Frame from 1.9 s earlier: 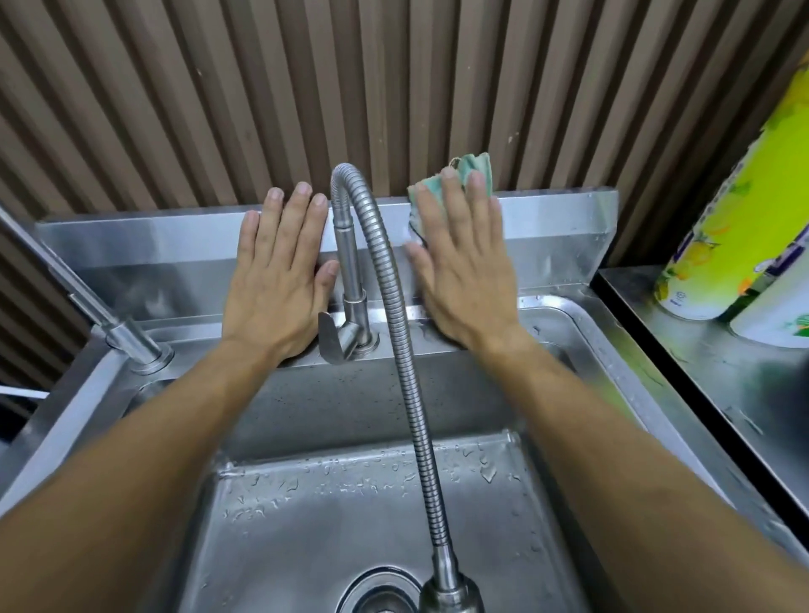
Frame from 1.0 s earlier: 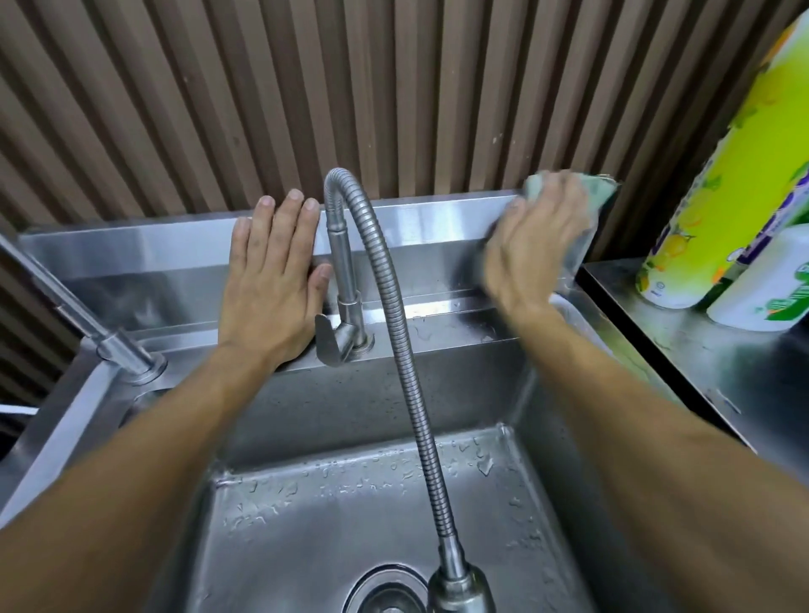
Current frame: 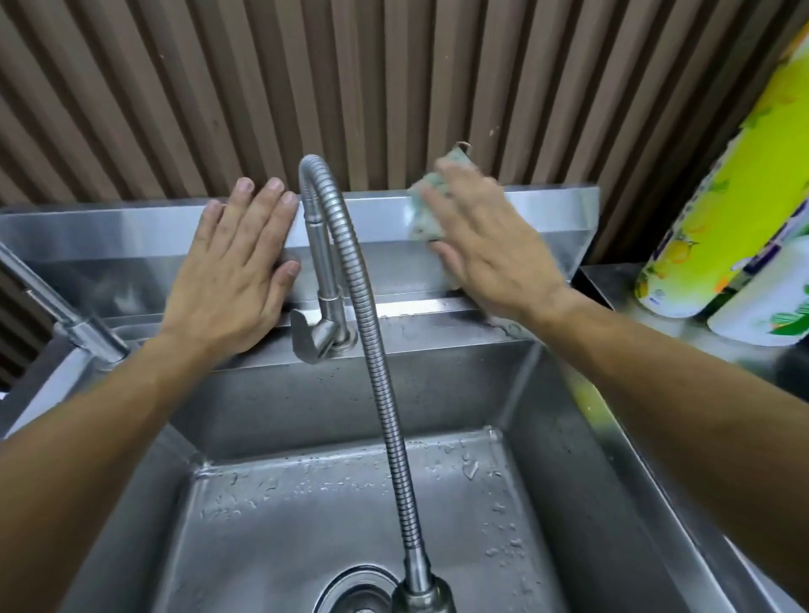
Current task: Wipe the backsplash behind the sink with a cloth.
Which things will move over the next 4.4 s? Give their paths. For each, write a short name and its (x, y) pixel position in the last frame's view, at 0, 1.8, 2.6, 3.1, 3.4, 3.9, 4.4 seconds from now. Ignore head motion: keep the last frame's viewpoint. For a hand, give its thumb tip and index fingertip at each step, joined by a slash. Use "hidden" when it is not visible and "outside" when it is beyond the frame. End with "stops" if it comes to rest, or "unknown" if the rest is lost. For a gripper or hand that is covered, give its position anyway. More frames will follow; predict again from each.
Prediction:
light green cloth: (434, 205) hidden hidden (339, 232) (385, 191) (394, 192) (363, 316)
left hand: (287, 259)/(279, 192) (276, 323)/(245, 222) (286, 329)/(260, 225) (292, 331)/(260, 226) (290, 329)/(261, 227) (290, 331)/(263, 229) (261, 310)/(253, 227)

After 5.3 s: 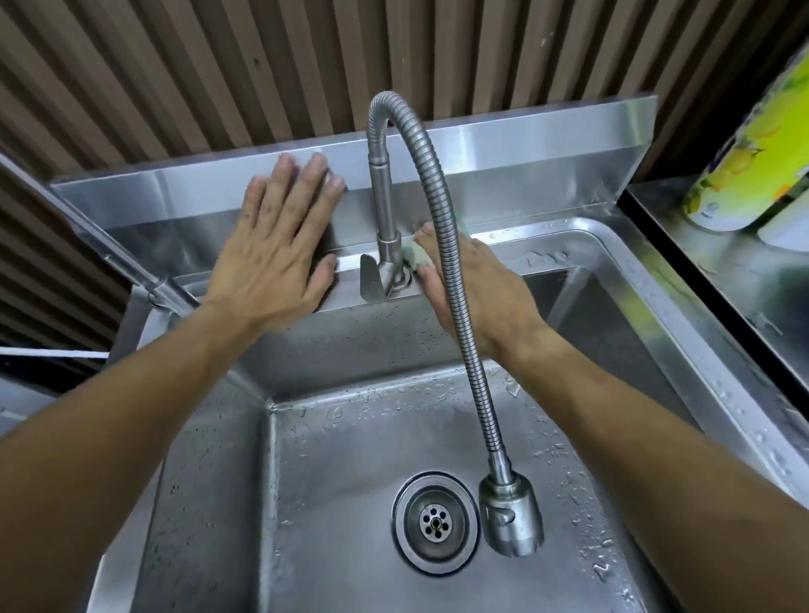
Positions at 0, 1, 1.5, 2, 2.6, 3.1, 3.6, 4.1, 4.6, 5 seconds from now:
light green cloth: (420, 253) (505, 190) (483, 232) (432, 247) (543, 189) (567, 131) (430, 224) (566, 272) (298, 314) (294, 285)
left hand: (332, 253)/(329, 171) (369, 184)/(398, 114) (370, 191)/(402, 131) (376, 191)/(410, 132) (411, 171)/(456, 130) (414, 164)/(455, 114) (404, 148)/(452, 102) (335, 235)/(358, 175) (273, 302)/(278, 251) (268, 305)/(277, 253)
right hand: (427, 264)/(421, 237) (512, 203)/(511, 165) (460, 270)/(454, 249) (428, 270)/(415, 239) (538, 203)/(542, 178) (550, 140)/(597, 125) (422, 265)/(404, 241) (580, 250)/(540, 296) (299, 340)/(303, 298) (312, 296)/(332, 251)

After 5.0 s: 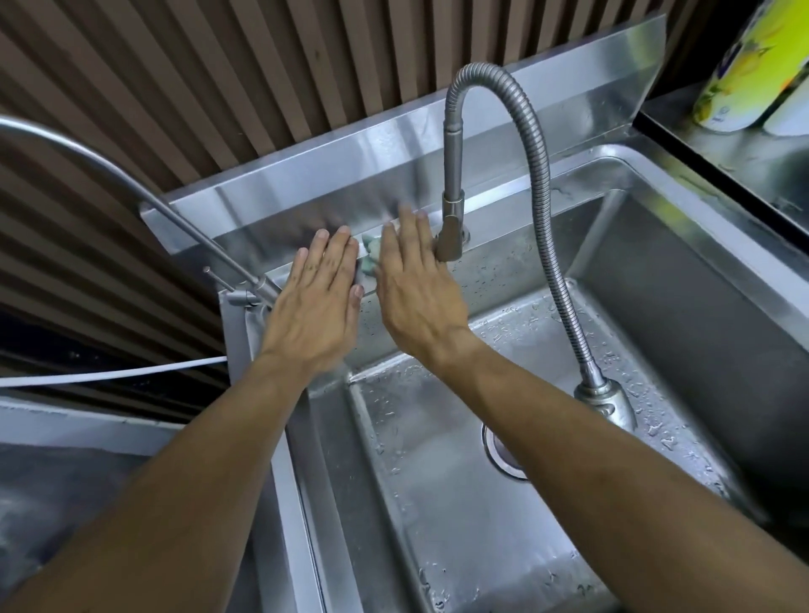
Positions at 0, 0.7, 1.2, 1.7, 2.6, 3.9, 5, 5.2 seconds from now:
light green cloth: (370, 259) (387, 255) (419, 279) (462, 310) (643, 21) (583, 131) (629, 20) (569, 109)
left hand: (356, 281)/(347, 234) (363, 290)/(360, 247) (364, 289)/(362, 247) (375, 292)/(371, 245) (463, 137)/(490, 75) (489, 126)/(527, 75) (476, 130)/(522, 78) (478, 124)/(524, 66)
right hand: (391, 266)/(395, 222) (395, 275)/(400, 239) (434, 326)/(421, 280) (487, 341)/(461, 279) (641, 45)/(648, 15) (590, 173)/(595, 128) (619, 62)/(646, 13) (562, 140)/(575, 93)

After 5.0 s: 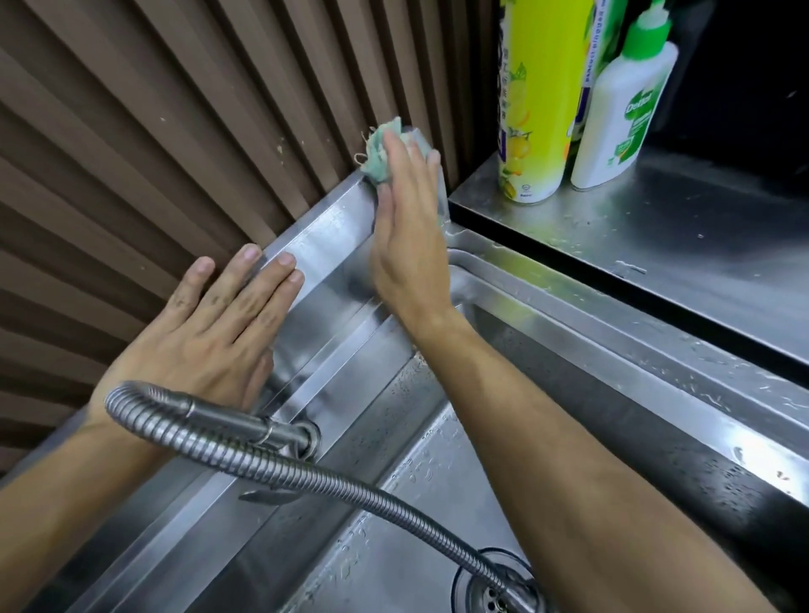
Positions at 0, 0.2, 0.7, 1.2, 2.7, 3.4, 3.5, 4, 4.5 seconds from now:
light green cloth: (380, 152) (349, 281) (387, 291) (426, 216) (421, 238) (395, 265) (429, 230) (429, 234) (477, 263)
left hand: (260, 332)/(286, 261) (260, 326)/(277, 252) (259, 330)/(282, 259) (260, 328)/(285, 260) (368, 274)/(401, 207) (366, 251)/(391, 177) (364, 257)/(392, 180) (404, 238)/(438, 160) (430, 255)/(457, 187)
right hand: (393, 193)/(395, 139) (360, 313)/(347, 263) (415, 308)/(385, 274) (440, 240)/(435, 195) (433, 284)/(427, 249) (425, 269)/(429, 235) (439, 243)/(455, 204) (441, 250)/(459, 201) (495, 284)/(508, 235)

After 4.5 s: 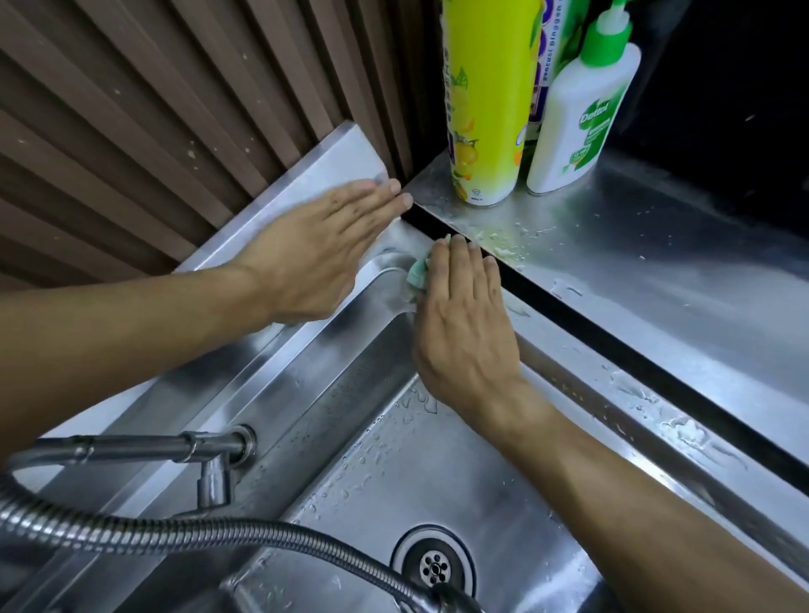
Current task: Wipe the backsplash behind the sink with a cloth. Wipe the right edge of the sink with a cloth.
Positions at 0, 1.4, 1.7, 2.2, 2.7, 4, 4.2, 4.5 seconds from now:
light green cloth: (420, 272) (359, 279) (350, 270) (375, 264) (454, 302) (544, 381) (507, 349) (560, 407)
left hand: (370, 264)/(399, 193) (327, 264)/(362, 195) (325, 261)/(362, 196) (331, 267)/(362, 199) (421, 267)/(426, 207) (453, 313)/(470, 255) (474, 332)/(500, 274) (480, 338)/(504, 279)
right hand: (436, 296)/(454, 243) (378, 290)/(367, 242) (363, 294)/(375, 243) (394, 264)/(395, 220) (475, 328)/(475, 266) (551, 404)/(578, 345) (505, 363)/(538, 311) (562, 428)/(594, 364)

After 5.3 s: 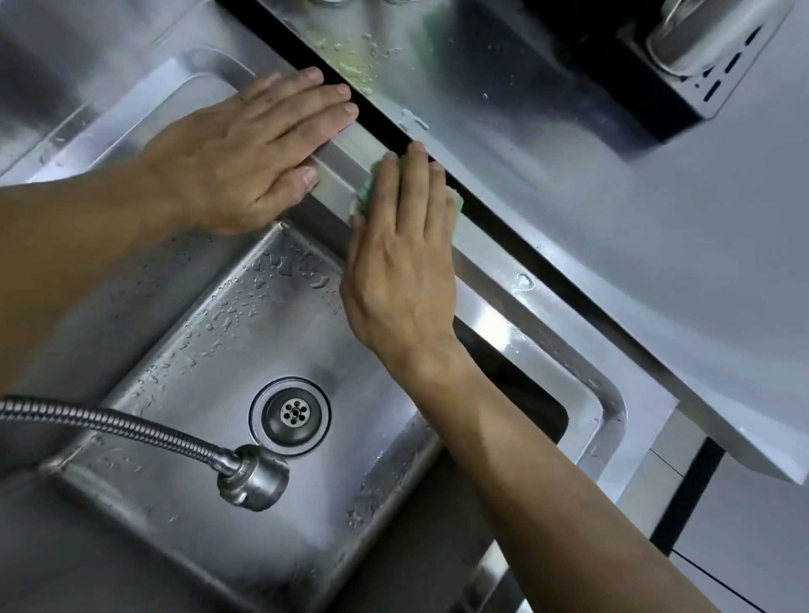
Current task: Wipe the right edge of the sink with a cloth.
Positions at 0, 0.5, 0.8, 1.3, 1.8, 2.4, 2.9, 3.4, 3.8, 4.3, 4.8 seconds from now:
light green cloth: (369, 192) (442, 251) (366, 188) (504, 316) (546, 331) (508, 526) (547, 439) (584, 389) (464, 458) (466, 439) (480, 426)
left hand: (319, 166)/(345, 96) (314, 166)/(345, 96) (320, 169)/(348, 102) (408, 243)/(439, 179) (481, 287)/(502, 223) (478, 287)/(501, 219) (478, 286)/(499, 221) (474, 286)/(495, 221) (471, 292)/(497, 227) stops
right hand: (378, 218)/(406, 165) (447, 270)/(473, 222) (377, 211)/(396, 161) (516, 339)/(533, 286) (576, 362)/(568, 302) (527, 541)/(500, 491) (557, 478)/(545, 429) (601, 406)/(589, 361) (445, 450)/(450, 426) (438, 407)/(468, 436) (436, 413)/(468, 428)

